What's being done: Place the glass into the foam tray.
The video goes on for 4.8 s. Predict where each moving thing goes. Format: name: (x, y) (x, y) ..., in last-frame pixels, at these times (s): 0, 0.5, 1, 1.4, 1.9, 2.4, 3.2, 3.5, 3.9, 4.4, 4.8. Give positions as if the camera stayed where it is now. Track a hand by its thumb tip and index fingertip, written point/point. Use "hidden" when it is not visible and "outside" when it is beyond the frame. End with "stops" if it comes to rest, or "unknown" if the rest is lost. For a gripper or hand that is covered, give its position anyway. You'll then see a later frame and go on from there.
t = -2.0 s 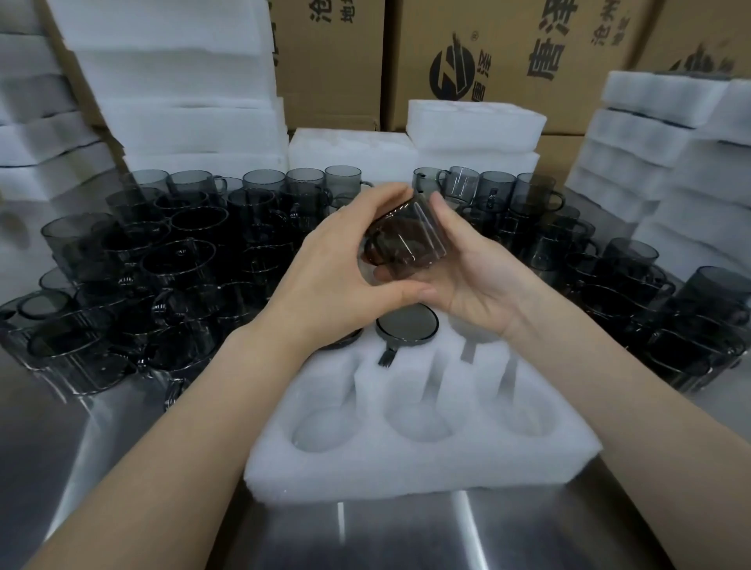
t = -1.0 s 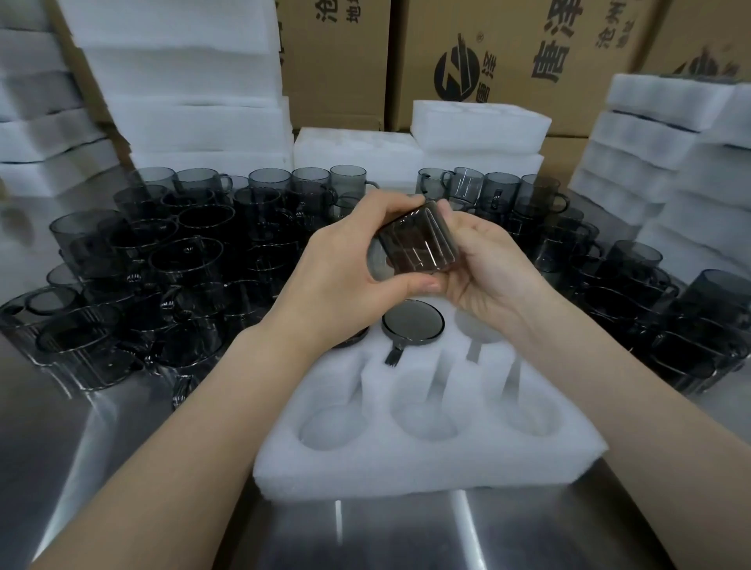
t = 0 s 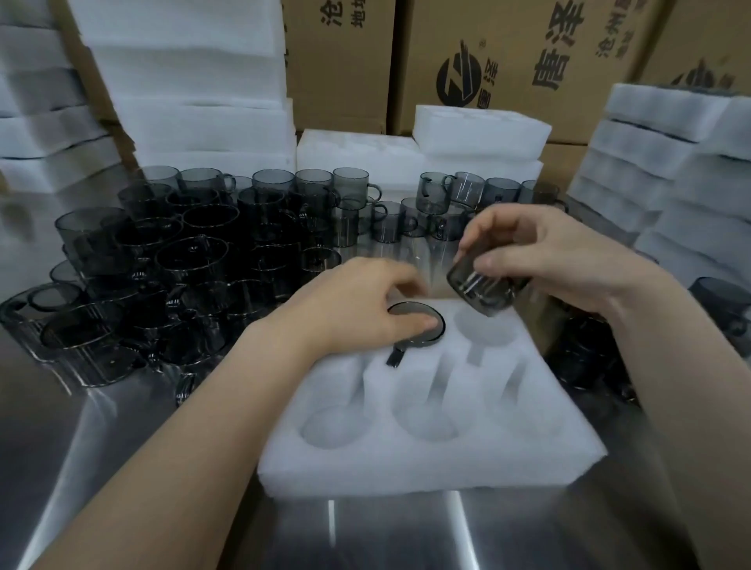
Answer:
smoky gray glass mug: (487, 277) (479, 315) (473, 357) (476, 354) (480, 329) stops
smoky gray glass mug: (434, 192) (434, 192) (434, 192) (434, 192) (428, 192) (422, 177) (385, 244) (385, 249) (407, 255) (395, 245) (408, 244)
left hand: (439, 320)/(431, 296) (405, 301)/(422, 304) (408, 301)/(424, 306) (410, 301)/(423, 308) (407, 300)/(415, 308) (407, 298)/(413, 287) (409, 271)/(386, 212) (410, 280)/(391, 222) (417, 292)/(410, 230) (416, 272)/(394, 226) (411, 281)/(415, 201)
right hand: (473, 274)/(461, 252) (450, 323)/(444, 303) (421, 304)/(412, 277) (417, 302)/(413, 277) (435, 195)/(434, 170) (425, 173)/(420, 176) (398, 246)/(401, 219) (392, 259)/(407, 226) (422, 210)/(430, 228) (391, 255)/(411, 217) (430, 201)/(409, 226)

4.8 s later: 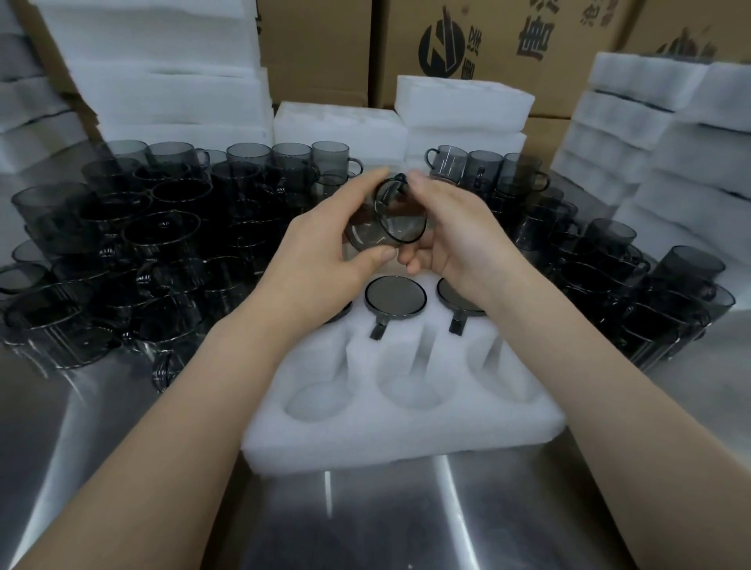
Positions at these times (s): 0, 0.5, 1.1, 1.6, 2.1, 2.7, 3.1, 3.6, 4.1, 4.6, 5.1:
smoky gray glass mug: (386, 214) (395, 211) (360, 216) (352, 206) (338, 196) (358, 206) (376, 226) (366, 206) (377, 214) (396, 206) (380, 211)
left hand: (391, 252)/(393, 169) (408, 225)/(393, 201) (389, 248)/(366, 168) (381, 239)/(356, 160) (376, 215)/(309, 174) (378, 237)/(352, 163) (403, 254)/(395, 187) (393, 248)/(366, 161) (391, 255)/(388, 167) (386, 233)/(351, 142) (408, 255)/(398, 172)
right hand: (409, 170)/(389, 197) (424, 164)/(402, 186) (387, 187)/(389, 223) (402, 177)/(398, 219) (356, 213)/(373, 188) (384, 193)/(375, 180) (373, 181)/(390, 205) (374, 223)/(360, 180) (399, 168)/(388, 196) (406, 184)/(360, 173) (397, 175)/(366, 183)

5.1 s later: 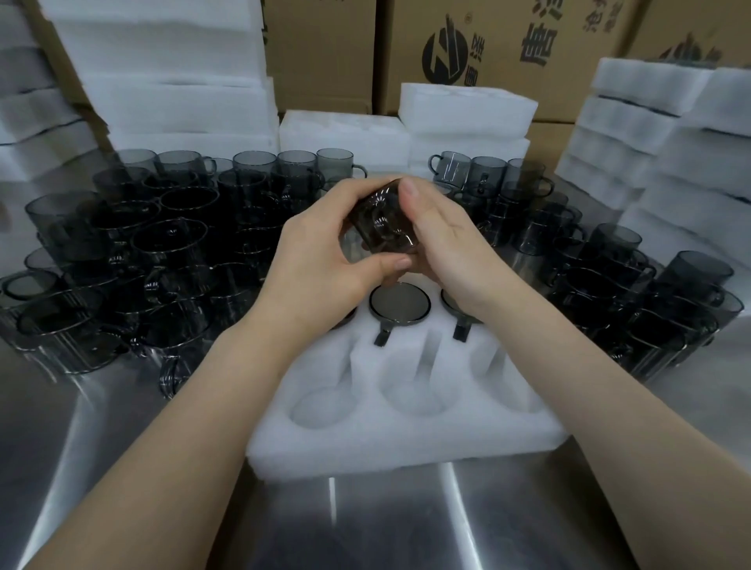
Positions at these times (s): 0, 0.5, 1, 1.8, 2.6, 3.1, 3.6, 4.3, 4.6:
smoky gray glass mug: (384, 219) (396, 219) (402, 231) (402, 242) (398, 224) (373, 210) (369, 217) (320, 369) (317, 370)
left hand: (411, 261)/(401, 180) (398, 268)/(394, 183) (406, 274)/(410, 185) (413, 277)/(411, 170) (414, 260)/(380, 161) (374, 214)/(355, 158) (323, 184)/(337, 182) (317, 213)/(334, 224) (320, 214)/(338, 223)
right hand: (400, 183)/(369, 190) (411, 166)/(357, 187) (412, 185)/(385, 211) (400, 187)/(381, 197) (404, 184)/(382, 206) (383, 199)/(370, 194) (361, 236)/(362, 190) (279, 400)/(314, 345) (280, 398)/(297, 348)

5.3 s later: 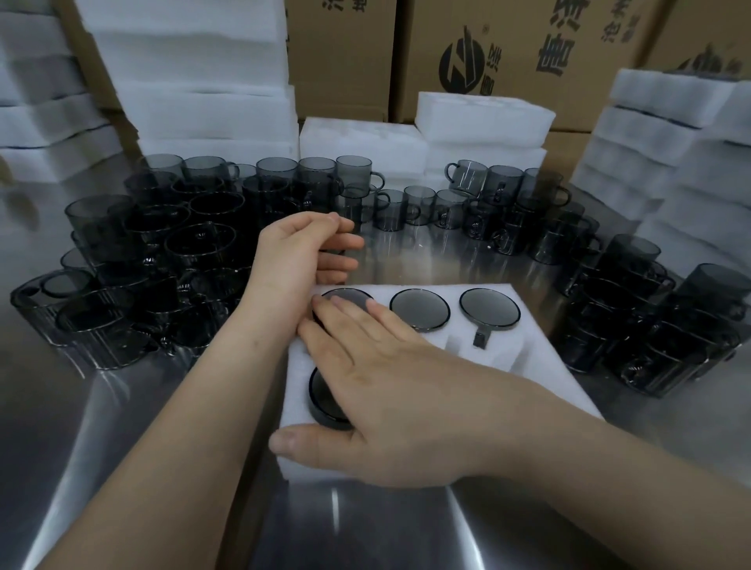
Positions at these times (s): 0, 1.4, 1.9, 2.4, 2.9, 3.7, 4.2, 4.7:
smoky gray glass mug: (331, 400) (348, 388) stops
smoky gray glass mug: (502, 185) (488, 186) (469, 182) (444, 177) (380, 217) (416, 235) (392, 212) (411, 238)
left hand: (332, 213)/(350, 224) (373, 248)/(382, 261) (374, 249)/(383, 262) (380, 247)/(383, 215) (420, 245)/(385, 196) (438, 270)/(432, 192) (414, 244)/(399, 188) (447, 271)/(430, 203)
right hand: (275, 427)/(299, 306) (492, 185)/(488, 170) (490, 181)/(489, 166) (457, 182)/(456, 169) (395, 229)/(385, 200) (415, 188)/(428, 218) (409, 220)/(390, 201) (410, 189)/(431, 219)

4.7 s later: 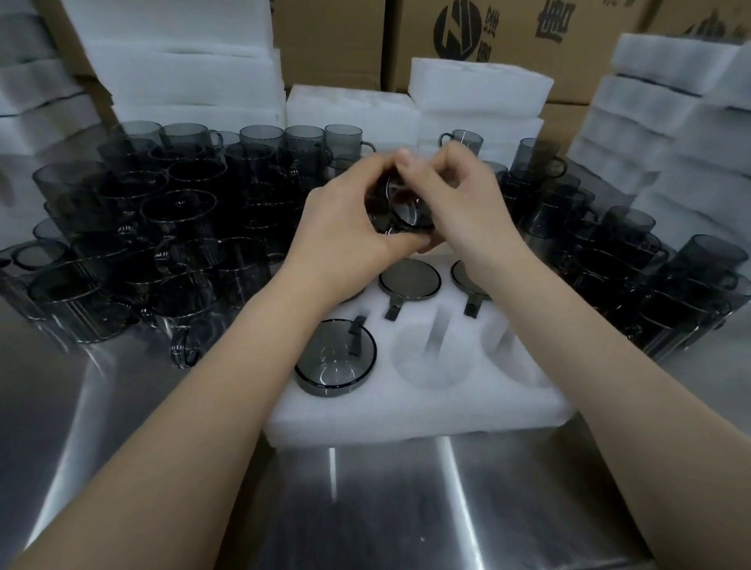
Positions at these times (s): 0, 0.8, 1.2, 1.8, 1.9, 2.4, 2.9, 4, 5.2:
smoky gray glass mug: (399, 201) (400, 197) (401, 191) (395, 191) (403, 198) (405, 184) (410, 191) (385, 204) (391, 194)
left hand: (437, 238)/(420, 166) (424, 248)/(399, 152) (414, 232)/(396, 155) (432, 234)/(390, 124) (433, 232)/(408, 132) (417, 227)/(416, 117) (427, 221)/(418, 124) (357, 235)/(405, 165) (383, 229)/(400, 163)
right hand: (399, 152)/(421, 184) (380, 223)/(405, 177) (396, 169)/(411, 175) (399, 171)/(388, 147) (399, 159)/(362, 167) (416, 137)/(362, 170) (420, 139)/(388, 155) (411, 189)/(395, 197) (424, 143)/(453, 208)

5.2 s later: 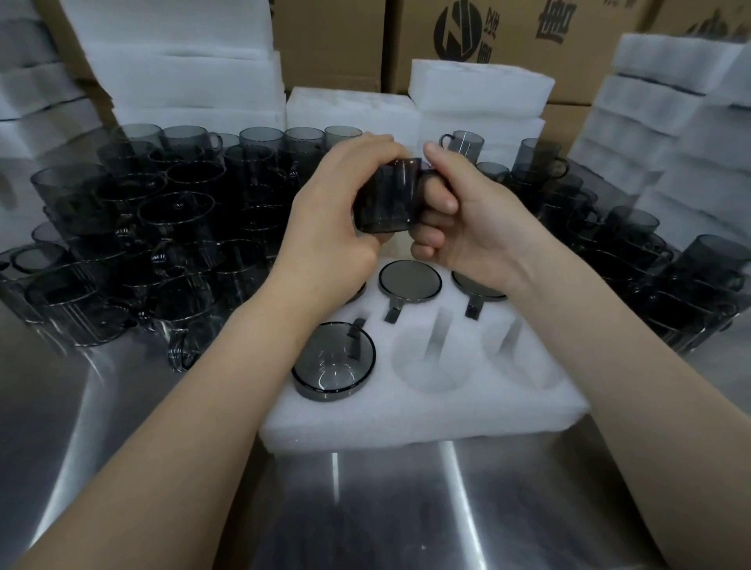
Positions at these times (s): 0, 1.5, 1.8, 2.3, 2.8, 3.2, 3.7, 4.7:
smoky gray glass mug: (391, 195) (410, 188) (418, 188) (371, 183) (389, 193) (379, 196) (398, 201) (441, 313)
left hand: (383, 230)/(400, 163) (426, 243)/(408, 163) (436, 249)/(412, 178) (427, 199)/(363, 121) (431, 212)/(394, 134) (397, 167)/(384, 147) (445, 234)/(389, 119) (448, 308)/(445, 206)
right hand: (424, 143)/(453, 209) (431, 143)/(381, 154) (422, 157)/(384, 168) (391, 184)/(380, 149) (418, 156)/(384, 174) (404, 186)/(380, 168) (410, 152)/(410, 176) (475, 295)/(398, 252)

